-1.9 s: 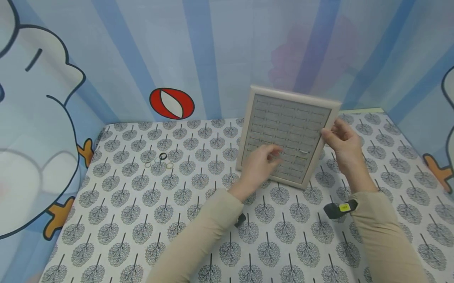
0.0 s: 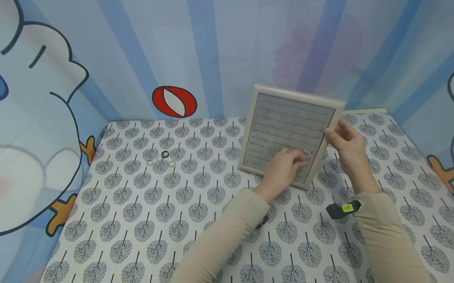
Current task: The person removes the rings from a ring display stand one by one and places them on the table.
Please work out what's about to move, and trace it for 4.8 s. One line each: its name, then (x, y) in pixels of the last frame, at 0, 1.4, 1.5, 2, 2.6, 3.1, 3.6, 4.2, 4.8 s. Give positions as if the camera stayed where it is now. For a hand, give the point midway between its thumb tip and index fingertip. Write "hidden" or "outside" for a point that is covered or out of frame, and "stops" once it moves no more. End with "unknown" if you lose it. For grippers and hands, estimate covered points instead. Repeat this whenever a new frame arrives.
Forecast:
thin gold ring: hidden (253, 150) (250, 149) (213, 149) (173, 158) (164, 167) (163, 173) stops
left hand: (299, 161) (259, 147) (254, 146) (222, 146) (185, 154) (170, 164) (170, 169) (171, 165) (220, 136)

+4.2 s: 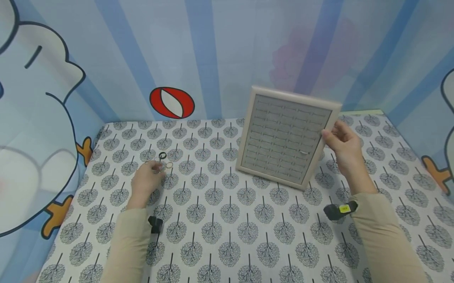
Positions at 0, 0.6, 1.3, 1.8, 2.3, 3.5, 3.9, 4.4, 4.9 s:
silver ring: (303, 153) (303, 153) (303, 153) (303, 153) (305, 153) (305, 157) (297, 155) (264, 136) (218, 133)
left hand: (169, 166) (218, 137) (281, 149) (296, 153) (298, 153) (297, 160) (291, 154) (261, 137) (221, 133)

